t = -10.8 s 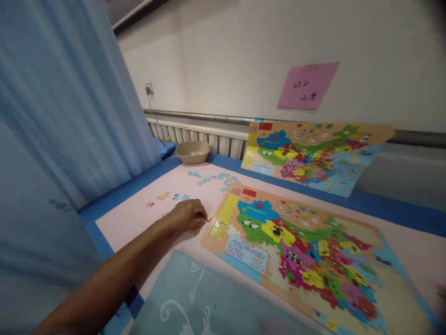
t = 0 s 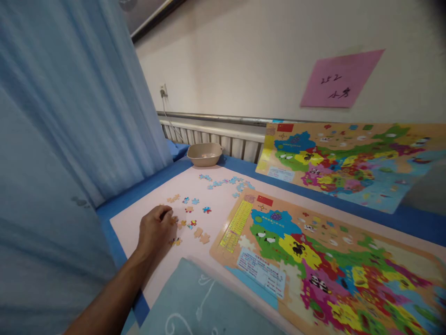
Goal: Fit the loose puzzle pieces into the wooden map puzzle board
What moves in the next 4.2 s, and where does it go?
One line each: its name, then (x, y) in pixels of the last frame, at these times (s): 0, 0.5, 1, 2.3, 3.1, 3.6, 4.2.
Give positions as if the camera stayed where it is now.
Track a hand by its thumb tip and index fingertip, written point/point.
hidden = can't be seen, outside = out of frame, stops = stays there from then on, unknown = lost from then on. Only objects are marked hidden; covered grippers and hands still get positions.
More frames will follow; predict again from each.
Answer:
yellow patterned puzzle piece: (173, 220) (191, 226) (271, 303) outside outside outside hidden
left hand: (169, 212)/(173, 211) (194, 230)/(194, 225) (268, 303)/(253, 290) outside outside outside outside

